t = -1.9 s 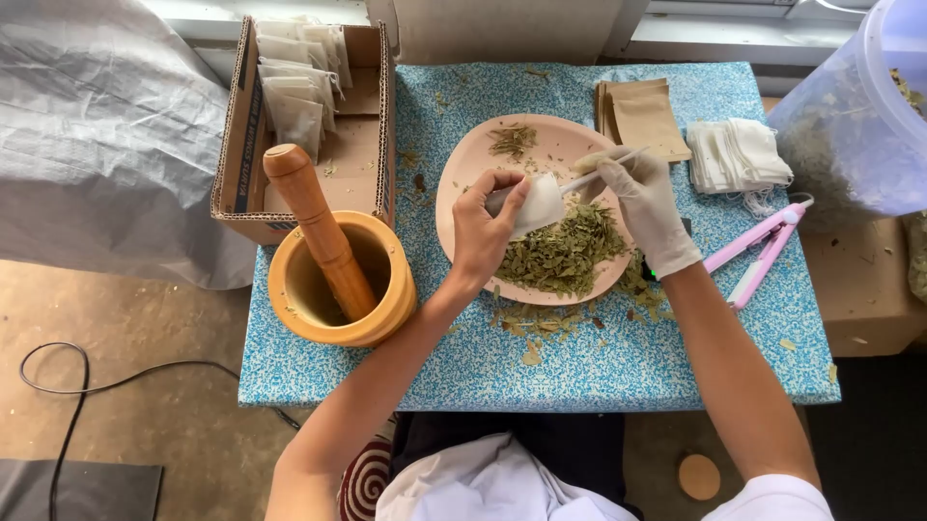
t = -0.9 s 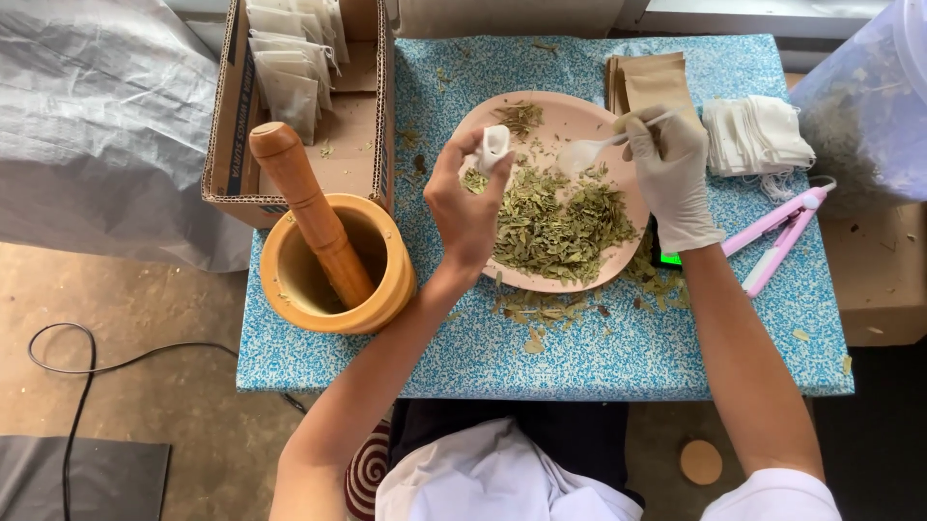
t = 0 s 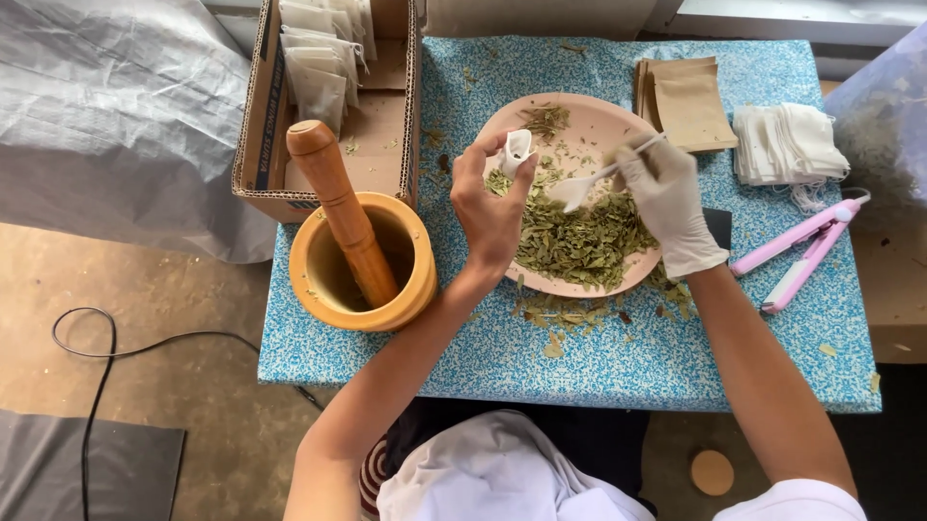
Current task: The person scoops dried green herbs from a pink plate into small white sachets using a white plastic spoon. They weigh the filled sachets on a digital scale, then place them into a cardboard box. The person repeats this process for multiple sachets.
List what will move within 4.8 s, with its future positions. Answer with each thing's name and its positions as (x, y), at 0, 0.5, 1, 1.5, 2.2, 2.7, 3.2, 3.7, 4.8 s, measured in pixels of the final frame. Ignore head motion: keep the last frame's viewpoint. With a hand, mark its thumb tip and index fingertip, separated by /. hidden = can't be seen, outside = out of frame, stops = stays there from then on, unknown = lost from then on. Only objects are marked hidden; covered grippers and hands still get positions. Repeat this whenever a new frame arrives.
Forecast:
white plastic spoon: (598, 175) (625, 156) (660, 145) (631, 168) (607, 170) (605, 190) stops
small white sachet: (516, 151) (533, 160) (556, 179) (552, 180) (559, 166) (572, 173) (643, 163) (730, 220) (716, 229)
left hand: (531, 158)/(507, 137) (551, 167)/(531, 143) (573, 191)/(559, 151) (567, 194)/(554, 158) (579, 177)/(559, 155) (593, 163)/(570, 163) (643, 160)/(628, 159) (740, 205)/(715, 202) (734, 192)/(740, 187)
right hand: (620, 146)/(607, 158) (657, 125)/(638, 140) (717, 122)/(683, 137) (655, 163)/(636, 167) (620, 139)/(612, 139) (634, 145)/(636, 130) (654, 165)/(669, 147) (745, 209)/(786, 175) (751, 220)/(762, 207)

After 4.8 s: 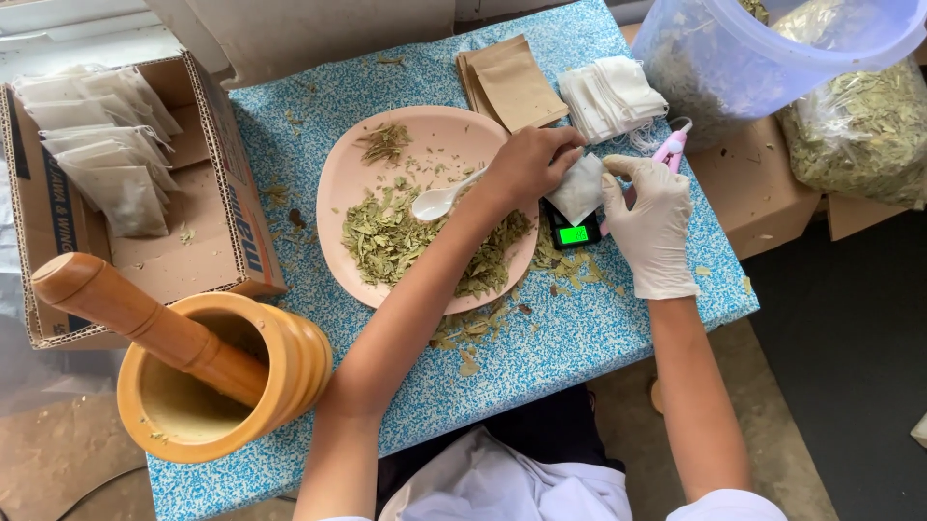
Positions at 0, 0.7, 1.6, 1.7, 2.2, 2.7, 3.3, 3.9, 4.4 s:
small white sachet: (578, 188) (580, 187) (572, 152) (548, 160) (470, 110) (226, 120) (131, 205) (137, 198) (144, 211)
left hand: (579, 151)/(584, 143) (583, 152)/(585, 149) (569, 140)/(560, 141) (555, 151)/(541, 145) (455, 116)/(444, 92) unknown
right hand: (601, 173)/(605, 158) (612, 171)/(615, 160) (577, 171)/(578, 149) (561, 172)/(564, 158) (470, 112)/(476, 98) (234, 121)/(246, 107) (139, 172)/(131, 174) (120, 172)/(148, 162) (147, 190)/(191, 178)

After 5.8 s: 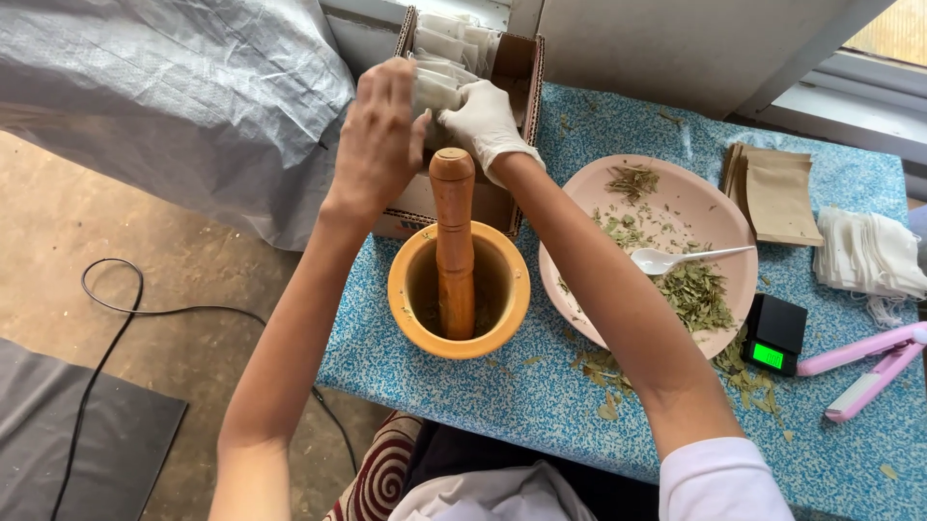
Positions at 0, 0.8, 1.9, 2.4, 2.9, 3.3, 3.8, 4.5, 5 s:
small white sachet: (433, 104) (423, 115) (422, 100) (422, 103) (425, 97) (430, 94) (430, 98) (445, 122) (445, 122)
left hand: (426, 117)/(409, 74) (427, 157)/(424, 163) (426, 160)/(424, 154) (428, 160)/(425, 152) (428, 153)/(427, 145) (424, 157)/(430, 121) (426, 156)/(431, 122) (432, 50)/(442, 32) (730, 265)/(686, 241)
right hand: (442, 119)/(444, 122) (451, 130)/(448, 131) (466, 92)/(461, 71) (469, 113)/(450, 96) (473, 110)/(461, 93) (468, 107)/(452, 93) (470, 108)/(455, 92) (474, 90)/(478, 26) (727, 219)/(726, 207)

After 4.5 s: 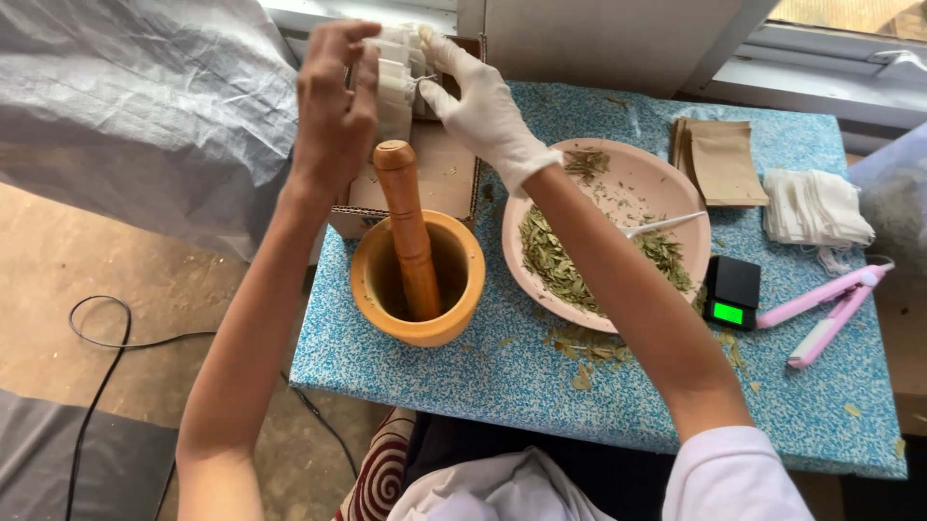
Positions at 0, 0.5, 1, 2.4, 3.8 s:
small white sachet: hidden hidden (818, 200) (657, 201) (646, 228)
left hand: (373, 53)/(381, 36) (662, 221)/(620, 204) (739, 247)/(761, 226) (646, 199)/(633, 209) (633, 218)/(625, 228)
right hand: (424, 89)/(420, 29) (674, 187)/(671, 176) (819, 219)/(827, 217) (695, 171)/(700, 149) (660, 225)/(666, 192)

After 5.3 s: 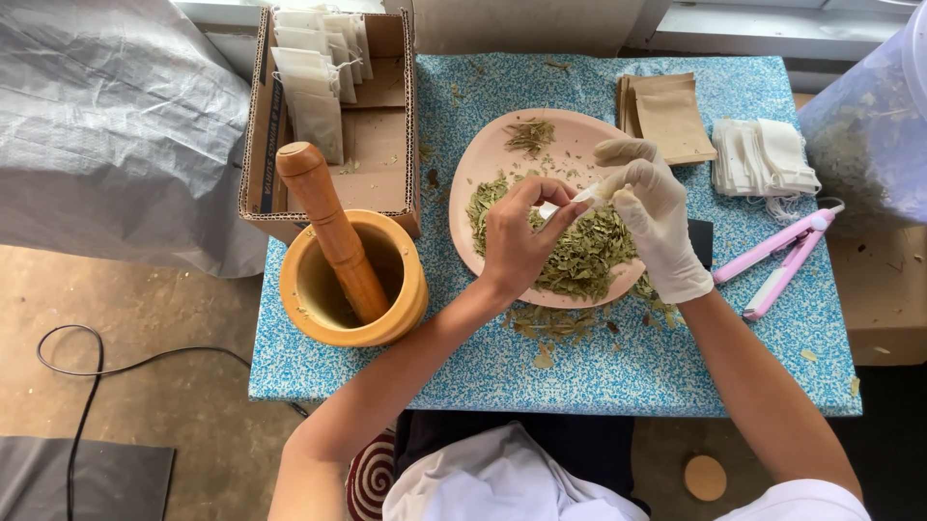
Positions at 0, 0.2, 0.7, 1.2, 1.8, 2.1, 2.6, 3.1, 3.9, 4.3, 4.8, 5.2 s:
white plastic spoon: hidden hidden hidden hidden hidden hidden hidden hidden (593, 199) (584, 195) (597, 168) (655, 186)
small white sachet: (577, 201) (577, 201) (574, 202) (575, 201) (562, 193) (570, 199) (572, 201) (572, 201) (557, 190) (526, 174) stops
left hand: (584, 203)/(565, 208) (586, 206)/(566, 209) (584, 205)/(568, 209) (584, 206)/(569, 212) (577, 204)/(567, 208) (596, 216)/(563, 176) (560, 188)/(563, 190) (566, 190)/(567, 189) (573, 201)/(555, 165) (550, 182)/(520, 149) stops
right hand: (613, 193)/(599, 198) (628, 196)/(591, 198) (634, 211)/(593, 200) (620, 206)/(594, 201) (574, 217)/(580, 190) (590, 197)/(597, 188) (584, 205)/(582, 188) (583, 209)/(585, 202) (614, 167)/(606, 172) (605, 198)/(606, 187) (614, 181)/(616, 165) (680, 192)/(684, 174)

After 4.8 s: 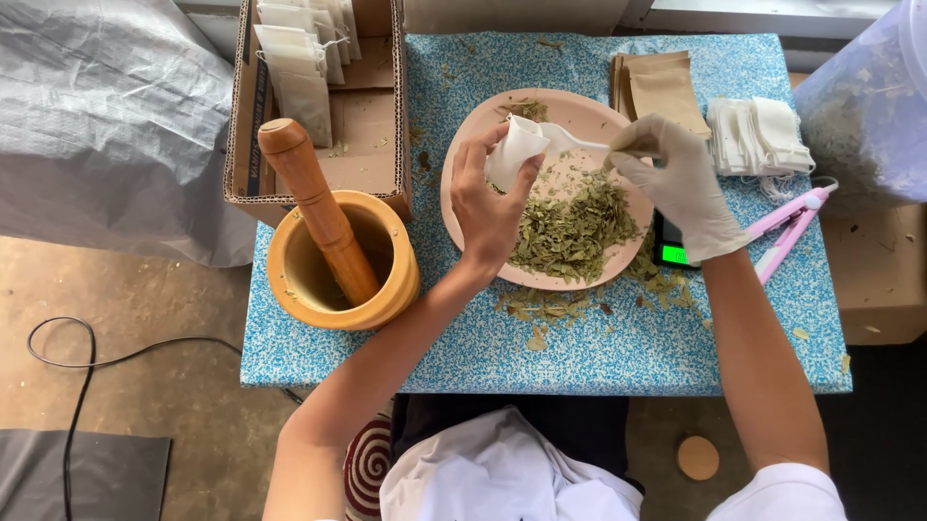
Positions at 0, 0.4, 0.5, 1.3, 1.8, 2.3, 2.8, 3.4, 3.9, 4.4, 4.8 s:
white plastic spoon: (591, 146) (650, 163) (662, 160) (689, 158) (617, 197) (616, 167) (580, 190) (639, 154) (652, 147) (638, 155) (618, 150)
small white sachet: (514, 152) (519, 154) (518, 155) (518, 153) (520, 155) (519, 154) (516, 152) (534, 162) (551, 176) (554, 175) (543, 166)
left hand: (541, 159)/(508, 130) (542, 159)/(510, 128) (543, 159)/(511, 129) (540, 160)/(508, 129) (544, 164)/(514, 129) (542, 164)/(513, 129) (538, 161)/(507, 125) (552, 175)/(531, 139) (560, 194)/(548, 158) (558, 193)/(546, 159) (550, 183)/(535, 155)
right hand: (608, 159)/(610, 142) (675, 168)/(678, 151) (689, 169)/(695, 152) (723, 139)/(701, 150) (649, 184)/(626, 193) (664, 173)/(645, 167) (607, 168)/(590, 179) (692, 132)/(664, 136) (711, 135)/(682, 138) (685, 144)/(659, 148) (667, 151)/(651, 141)

